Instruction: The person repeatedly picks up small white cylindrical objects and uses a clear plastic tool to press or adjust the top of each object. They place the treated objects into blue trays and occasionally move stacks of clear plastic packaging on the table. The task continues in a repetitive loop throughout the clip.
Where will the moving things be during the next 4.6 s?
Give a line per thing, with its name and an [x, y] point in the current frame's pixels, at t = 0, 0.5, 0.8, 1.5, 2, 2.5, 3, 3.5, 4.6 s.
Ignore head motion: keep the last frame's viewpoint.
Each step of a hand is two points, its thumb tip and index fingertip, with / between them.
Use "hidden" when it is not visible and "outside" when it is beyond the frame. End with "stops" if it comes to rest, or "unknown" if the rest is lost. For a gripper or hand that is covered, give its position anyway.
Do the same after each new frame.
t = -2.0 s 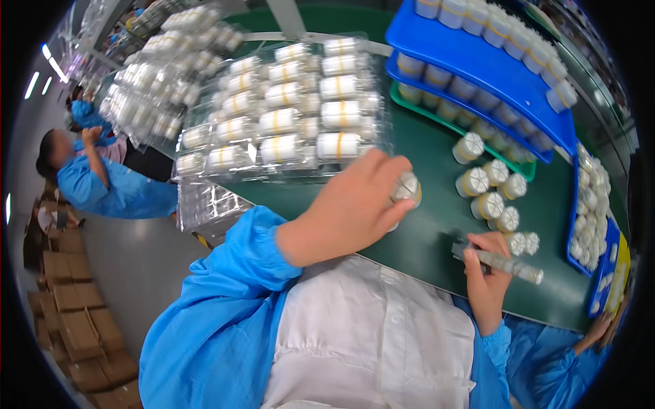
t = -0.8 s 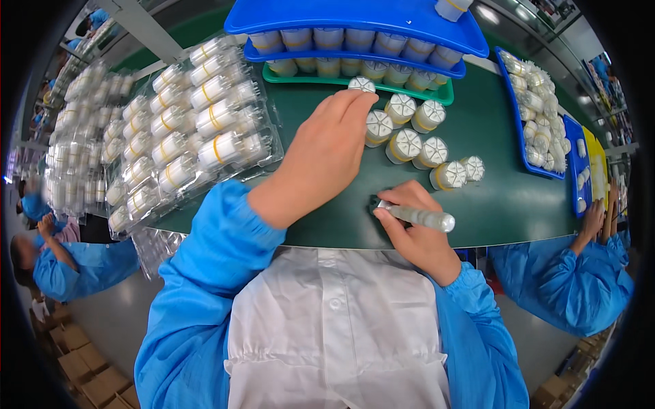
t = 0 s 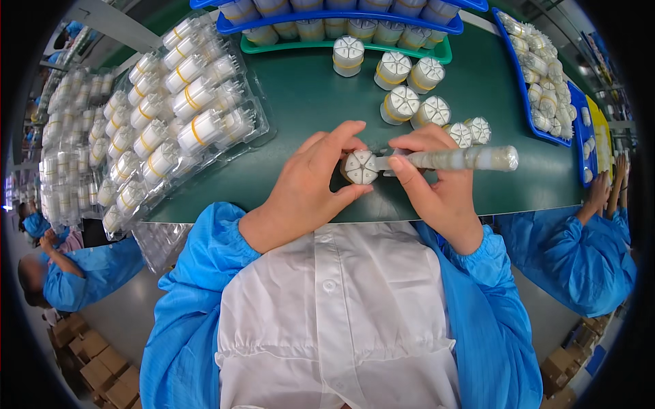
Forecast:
clear plastic hand tool: [448, 160] [449, 150] [435, 151] [436, 148] [431, 145] [433, 133] [402, 172] [404, 159] [414, 155]
white cylindrical bundle with yellow band: [360, 168] [355, 162] [355, 167] [354, 164] [355, 162] [356, 161] [309, 150] [99, 172] [130, 172]
clear plastic blister tray: [161, 243] [161, 243] [161, 243] [161, 243] [161, 243] [161, 243] [161, 243] [161, 243] [162, 228]
left hand: [364, 191]/[361, 124] [363, 183]/[360, 138] [362, 186]/[361, 141] [356, 180]/[355, 129] [360, 183]/[357, 128] [356, 182]/[358, 127] [300, 171]/[298, 107] [98, 177]/[89, 157] [189, 228]/[187, 224]
right hand: [390, 164]/[394, 146] [386, 156]/[390, 141] [374, 158]/[379, 143] [377, 158]/[378, 141] [375, 154]/[377, 138] [375, 149]/[378, 135] [364, 173]/[367, 161] [372, 166]/[368, 156] [374, 165]/[372, 154]

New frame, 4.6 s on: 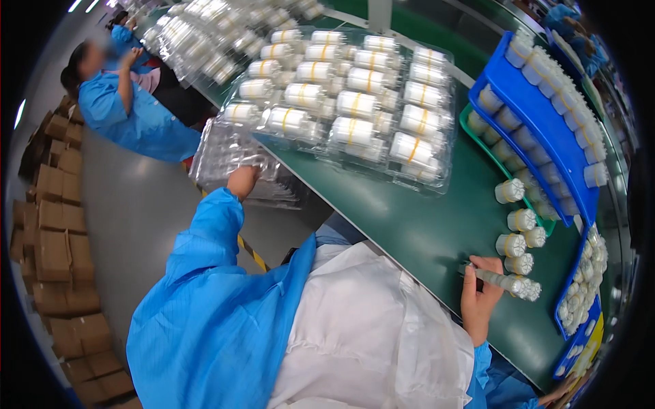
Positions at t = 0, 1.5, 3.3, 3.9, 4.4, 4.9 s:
clear plastic hand tool: [495, 279] [306, 297] [314, 286] [300, 276] [315, 282] [319, 291]
clear plastic blister tray: [233, 153] [290, 246] [310, 246] [303, 253] [149, 224] hidden
clear plastic blister tray: [233, 157] [275, 269] [231, 158] [245, 163] stops
left hand: [258, 177]/[258, 172] [261, 256]/[269, 260] [252, 176]/[258, 169] [279, 288]/[290, 254] [137, 310]/[131, 247] unknown
right hand: [470, 267]/[472, 259] [340, 265]/[332, 257] [348, 264]/[347, 262] [337, 257]/[334, 251] [354, 266]/[347, 253] [361, 272]/[354, 261]

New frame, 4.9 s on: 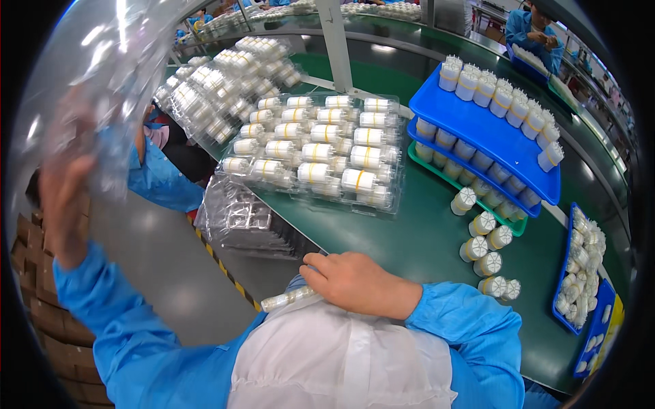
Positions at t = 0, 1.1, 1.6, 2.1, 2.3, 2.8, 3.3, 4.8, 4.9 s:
clear plastic hand tool: [292, 298] [394, 232] [399, 219] [381, 237] [505, 327] [530, 226] [544, 234] [393, 219] [402, 216]
clear plastic blister tray: [97, 92] [333, 147] [333, 147] [333, 147] [333, 147] [333, 147] [333, 147] [320, 143] [326, 140]
stack of blue and green trays of bundles: [486, 138] [486, 138] [486, 138] [486, 138] [486, 138] [488, 149] [501, 161] [526, 180] [526, 180]
left hand: [99, 157]/[92, 109] [178, 154]/[190, 157] [213, 153]/[213, 145] [237, 132]/[236, 122] [286, 85]/[309, 83] [415, 75]/[393, 86] [434, 100]/[440, 107] [206, 163]/[221, 152] [212, 163]/[228, 155]
right hand: [327, 283]/[320, 272] [411, 224]/[390, 202] [415, 215]/[397, 186] [412, 232]/[401, 201] [498, 260]/[503, 243] [524, 213]/[527, 206] [537, 222]/[539, 211] [388, 233]/[391, 195] [390, 228]/[399, 193]

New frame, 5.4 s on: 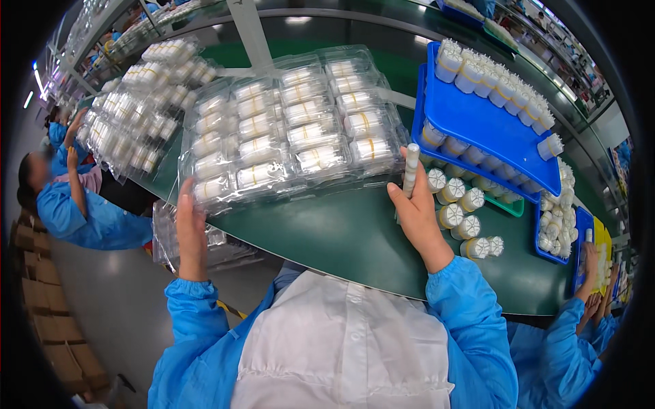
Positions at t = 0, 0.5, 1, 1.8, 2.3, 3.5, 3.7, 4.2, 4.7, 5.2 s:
clear plastic hand tool: [409, 176] [384, 249] [492, 313] [495, 353] hidden [502, 366] [502, 338] [463, 267] [487, 250] [477, 289]
white cylindrical bundle with yellow band: [449, 216] [449, 216] [449, 216] [449, 216] [449, 216] [449, 216] [450, 215] [420, 232] [412, 237] [410, 235]
clear plastic blister tray: [290, 125] [307, 130] stops
stack of filled clear plastic trays: [291, 135] [349, 167] stops
left hand: [181, 197]/[192, 177] [250, 225]/[237, 203] [432, 235]/[455, 185] [422, 240]/[438, 228] [430, 250]/[435, 246] [449, 235]/[454, 197] [441, 233]/[456, 204] [415, 244]/[435, 219] [409, 254]/[428, 224] [406, 248]/[427, 226]
right hand: [391, 186]/[406, 150] [392, 246]/[389, 224] [490, 290]/[496, 284] [484, 349]/[485, 348] [377, 369]/[371, 369] [484, 361]/[476, 367] [483, 331]/[483, 319] [436, 258]/[451, 251] [440, 248]/[451, 243] [436, 268]/[454, 260]

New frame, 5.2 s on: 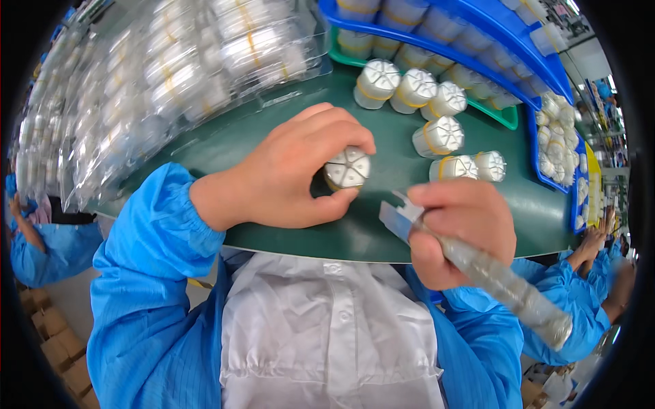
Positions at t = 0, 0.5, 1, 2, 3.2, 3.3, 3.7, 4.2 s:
clear plastic hand tool: [479, 268] [475, 233] [491, 208] [467, 178] [485, 182] [477, 177] [480, 184] [464, 197]
white cylindrical bundle with yellow band: [347, 169] [363, 216] [358, 189] [353, 174] [363, 174] [365, 174] [360, 170] [357, 173]
left hand: [347, 189]/[373, 150] [357, 233]/[389, 201] [356, 208]/[385, 166] [355, 193]/[367, 148] [361, 201]/[378, 147] [360, 204]/[379, 150] [356, 198]/[373, 142] [355, 199]/[364, 150]
right hand: [397, 228]/[430, 213] [422, 232]/[435, 227] [415, 203]/[433, 198] [387, 172]/[403, 173] [405, 165]/[421, 175] [398, 168]/[416, 175] [400, 164]/[416, 169] [389, 176]/[409, 176]

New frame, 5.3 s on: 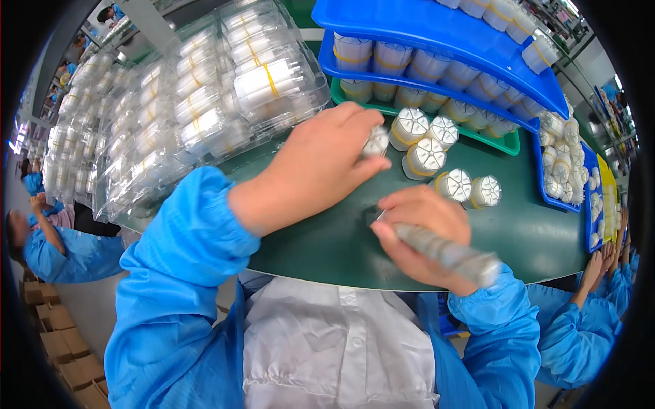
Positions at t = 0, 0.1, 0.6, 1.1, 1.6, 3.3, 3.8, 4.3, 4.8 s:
clear plastic hand tool: [440, 249] [466, 222] [459, 215] [460, 209] [460, 210] [459, 212] [437, 248] [401, 277] [467, 211]
white cylindrical bundle with yellow band: [375, 142] [358, 177] [365, 211] [364, 206] [364, 207] [362, 202] [190, 107] [191, 125] [191, 125]
white cylindrical bundle with yellow band: [408, 128] [408, 128] [408, 128] [408, 128] [408, 128] [408, 128] [408, 128] [408, 124] [358, 213]
left hand: [374, 167]/[376, 123] [366, 206]/[371, 160] [367, 234]/[376, 188] [361, 229]/[378, 184] [360, 228]/[380, 184] [356, 230]/[370, 180] [187, 113]/[187, 78] [404, 146]/[411, 107] [354, 237]/[374, 195]
right hand: [374, 226]/[391, 221] [390, 210]/[409, 209] [383, 209]/[402, 218] [387, 205]/[400, 212] [389, 203]/[403, 208] [392, 203]/[406, 204] [372, 229]/[388, 223] [358, 246]/[379, 239] [398, 198]/[414, 207]

